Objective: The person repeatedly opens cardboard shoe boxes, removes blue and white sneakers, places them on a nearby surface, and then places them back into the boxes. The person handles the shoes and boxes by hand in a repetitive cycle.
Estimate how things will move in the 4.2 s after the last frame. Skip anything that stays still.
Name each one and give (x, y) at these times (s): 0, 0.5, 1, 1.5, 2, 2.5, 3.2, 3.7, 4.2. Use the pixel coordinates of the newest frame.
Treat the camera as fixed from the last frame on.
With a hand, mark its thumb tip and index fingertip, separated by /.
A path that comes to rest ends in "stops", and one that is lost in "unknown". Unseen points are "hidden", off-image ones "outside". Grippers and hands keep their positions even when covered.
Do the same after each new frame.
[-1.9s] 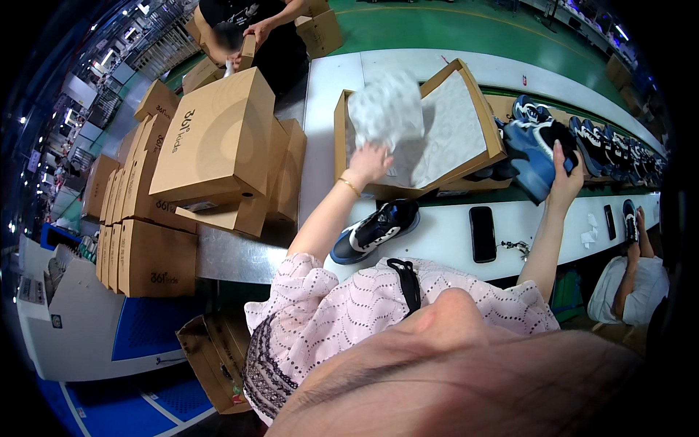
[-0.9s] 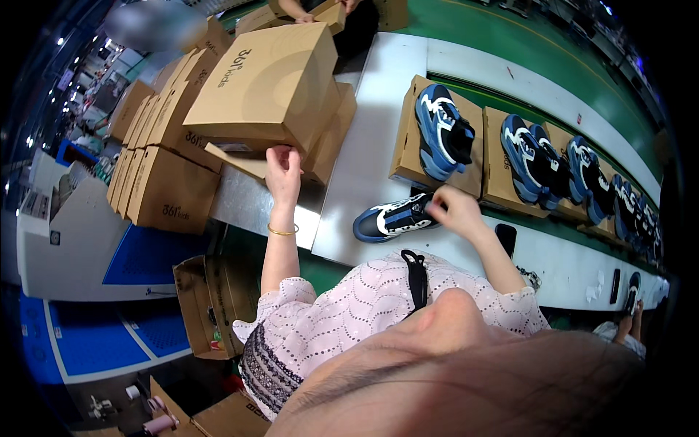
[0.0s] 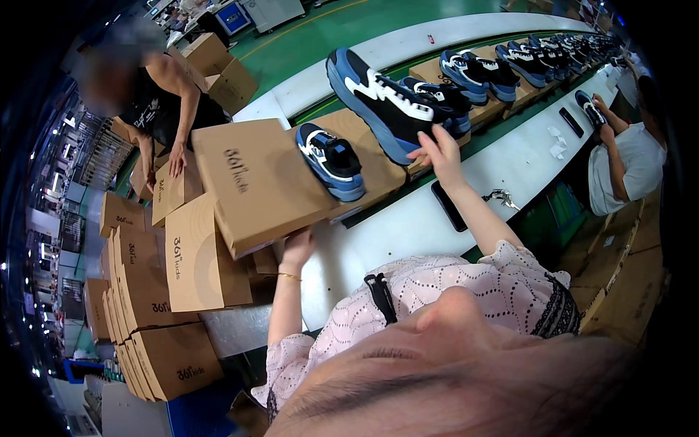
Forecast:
brown cardboard shoe box: (262, 184) (281, 183) (273, 183) (267, 198) (284, 178) (288, 185) (291, 179) (299, 182) (299, 182)
blue and white sneaker: (384, 106) (389, 141) stops
blue and white sneaker: hidden hidden hidden (283, 186) (290, 194) (295, 200) (280, 181) (303, 171) (293, 166)
white patterned tissue paper: hidden hidden hidden (248, 200) (273, 201) (273, 201) (254, 179) (247, 179) (243, 174)
left hand: (309, 233)/(309, 221) (300, 234)/(300, 225) (277, 229)/(260, 220) (323, 199)/(317, 199) (304, 233)/(299, 230) (310, 236)/(299, 233) (299, 219)/(286, 218) (292, 211)/(269, 207) (281, 228)/(274, 214)
right hand: (417, 136)/(416, 136) (383, 189)/(380, 187) (381, 240)/(378, 239) (327, 202)/(323, 198) (308, 225)/(306, 218) (303, 214)/(304, 212) (272, 169)/(278, 155) (312, 149)/(308, 139) (330, 137)/(328, 128)

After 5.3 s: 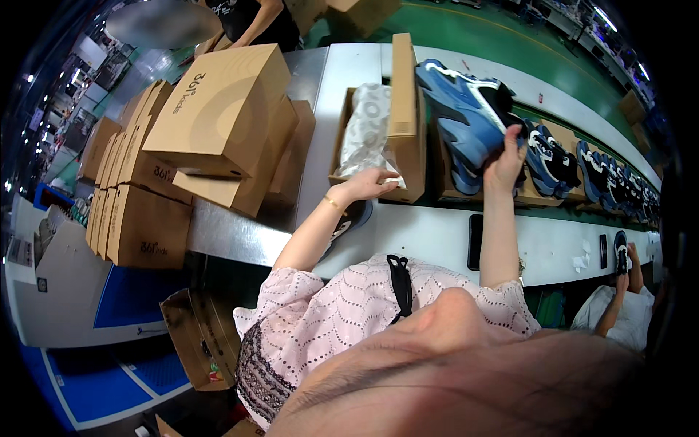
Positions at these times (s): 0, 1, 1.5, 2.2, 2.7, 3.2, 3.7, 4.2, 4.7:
brown cardboard shoe box: (218, 111) (243, 106) (295, 89) (343, 119) (343, 127) (343, 138) (351, 142) (360, 139) (358, 148)
blue and white sneaker: (470, 115) (380, 141) stops
blue and white sneaker: (349, 219) (360, 221) (468, 111) (480, 163) stops
blue and white sneaker: hidden hidden hidden hidden hidden (343, 142) (363, 144) (344, 141) (338, 138)
white patterned tissue paper: hidden hidden hidden hidden hidden (327, 128) (327, 128) (327, 128) (307, 140)
left hand: (393, 180)/(390, 178) (300, 156)/(297, 147) (326, 173)/(327, 152) (362, 202)/(363, 183) (308, 135)/(297, 128) (442, 186)/(438, 154) (348, 188)/(334, 194) (339, 186)/(332, 183) (324, 173)/(313, 166)
right hand: (510, 127)/(513, 119) (393, 210)/(393, 198) (473, 155)/(474, 147) (411, 185)/(410, 183) (408, 223)/(406, 218) (344, 167)/(347, 163) (353, 167)/(350, 165) (343, 159)/(344, 150) (338, 152)/(349, 142)

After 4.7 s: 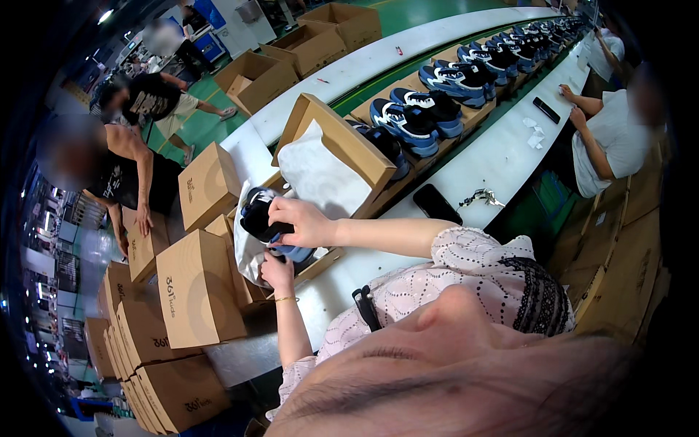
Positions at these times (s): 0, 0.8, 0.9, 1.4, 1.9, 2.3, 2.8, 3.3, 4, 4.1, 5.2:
brown cardboard shoe box: (300, 213) (300, 213) (300, 213) (284, 210) (314, 193) stops
brown cardboard shoe box: (145, 243) (145, 243) (145, 243) (145, 243) (145, 243) (159, 286) (177, 254) (238, 213) (243, 225) (243, 224) (252, 229)
blue and white sneaker: (271, 222) (360, 119) (398, 98) (413, 136) (301, 186) (325, 178) stops
blue and white sneaker: hidden (304, 259) (319, 280) (319, 292) (319, 292) (318, 293) (317, 230) (358, 133) (348, 153) stops
white patterned tissue paper: (249, 243) (262, 221) (262, 221) (262, 221) hidden hidden hidden hidden hidden hidden hidden
left hand: (285, 257)/(273, 257) (292, 300)/(295, 277) (296, 316)/(299, 295) (278, 254)/(266, 251) (235, 294)/(226, 291) (220, 284)/(218, 286) (258, 257)/(250, 252) (299, 262)/(291, 253) (302, 277)/(287, 265) (301, 277)/(288, 265) (248, 263)/(240, 250)
right hand: (275, 238)/(277, 222) (399, 96)/(389, 95) (447, 79)/(426, 77) (427, 120)/(420, 108) (310, 198)/(305, 186) (353, 281)/(341, 275) (374, 213)/(367, 206) (379, 151)/(382, 139) (378, 194)/(384, 185) (380, 198)/(387, 189) (389, 240)/(390, 237)

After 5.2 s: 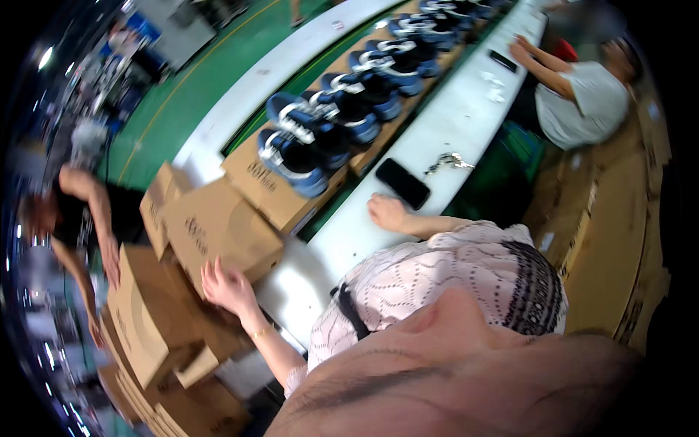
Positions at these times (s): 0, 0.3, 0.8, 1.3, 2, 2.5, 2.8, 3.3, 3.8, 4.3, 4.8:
brown cardboard shoe box: (222, 235) (216, 238) (214, 245) (230, 242) (237, 240) (239, 236) (248, 238) (244, 241) (244, 241) (248, 216) (240, 236)
blue and white sneaker: hidden hidden hidden hidden (254, 205) (254, 207) (242, 215) (252, 191) (353, 91) (348, 127) (256, 209)
blue and white sneaker: hidden hidden hidden hidden hidden hidden hidden (248, 258) (308, 300) (314, 289) (314, 289)
white patterned tissue paper: hidden hidden hidden hidden (226, 241) (226, 241) (227, 250) (222, 240) (237, 244) (244, 224) hidden
left hand: (228, 271)/(216, 260) (212, 273)/(192, 277) (218, 266)/(199, 272) (230, 268)/(219, 273) (267, 237)/(266, 244) (268, 264)/(262, 269) (252, 271)/(246, 274) (233, 253)/(228, 251) (271, 317)/(269, 309) (255, 251)/(261, 257) (209, 283)/(209, 273)
right hand: (372, 212)/(373, 209) (374, 212)/(376, 209) (348, 241)/(349, 238) (299, 278)/(297, 276) (278, 228)/(275, 225) (272, 239)/(265, 240) (224, 230)/(224, 211) (240, 183)/(243, 173) (386, 61)/(369, 63) (357, 118)/(363, 111) (244, 212)/(251, 199)

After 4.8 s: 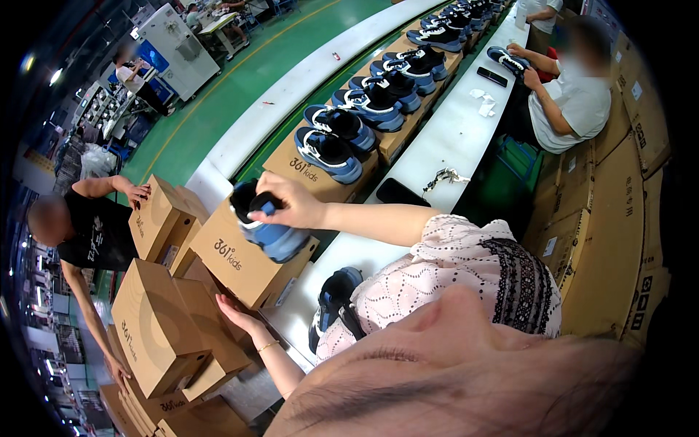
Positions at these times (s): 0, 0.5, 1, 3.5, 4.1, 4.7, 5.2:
brown cardboard shoe box: (251, 253) (257, 253) (273, 228) (296, 201) stops
brown cardboard shoe box: (156, 326) (156, 326) (156, 326) (156, 326) (156, 326) (160, 331) (193, 280)
brown cardboard shoe box: (188, 235) (188, 235) (188, 235) (192, 244) (210, 268) stops
blue and white sneaker: (268, 222) (283, 205) stops
blue and white sneaker: (333, 306) (332, 312) (326, 314) (307, 179) stops
left hand: (220, 304)/(220, 295) (247, 291)/(239, 288) (262, 261)/(251, 257) (212, 252)/(201, 252) (211, 298)/(199, 298) (211, 338)/(207, 341) (262, 277)/(244, 275)
right hand: (257, 219)/(264, 206) (331, 291)/(316, 284) (329, 291)/(319, 295) (366, 240)/(367, 237) (366, 242)/(368, 240) (359, 236)/(360, 234) (352, 240)/(353, 238)

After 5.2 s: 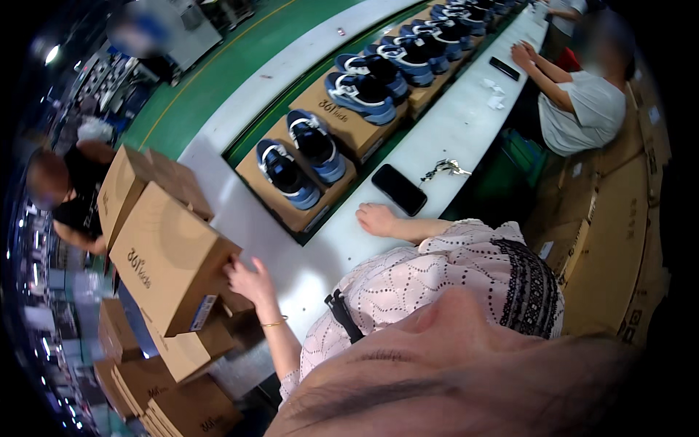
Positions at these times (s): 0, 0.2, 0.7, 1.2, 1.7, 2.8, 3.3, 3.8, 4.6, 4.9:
brown cardboard shoe box: (173, 260) (237, 221) (248, 222) (245, 222) (243, 224) (245, 227) (256, 219) (252, 222) (252, 222) (245, 213)
blue and white sneaker: hidden hidden hidden hidden hidden (267, 207) (270, 197) (256, 227) (279, 167) (313, 105)
blue and white sneaker: hidden hidden hidden hidden hidden hidden hidden hidden (312, 271) (297, 260)
white patterned tissue paper: hidden hidden hidden hidden (243, 214) (228, 225) (238, 214) (239, 202) (252, 202) (198, 203)
left hand: (253, 259)/(232, 255) (305, 249)/(295, 239) (225, 276)/(210, 265) (218, 252)/(211, 242) (333, 220)/(317, 193) (296, 205)/(287, 196) (282, 247)/(277, 251) (273, 221)/(266, 221) (277, 283)/(267, 267) (244, 213)/(227, 210)
right hand: (362, 221)/(363, 218) (362, 221)/(362, 218) (361, 223)/(363, 220) (299, 302)/(296, 297) (282, 269)/(280, 262) (279, 233)/(274, 233) (284, 218)/(274, 218) (257, 216)/(260, 206) (299, 133)/(300, 128) (380, 82)/(353, 79)

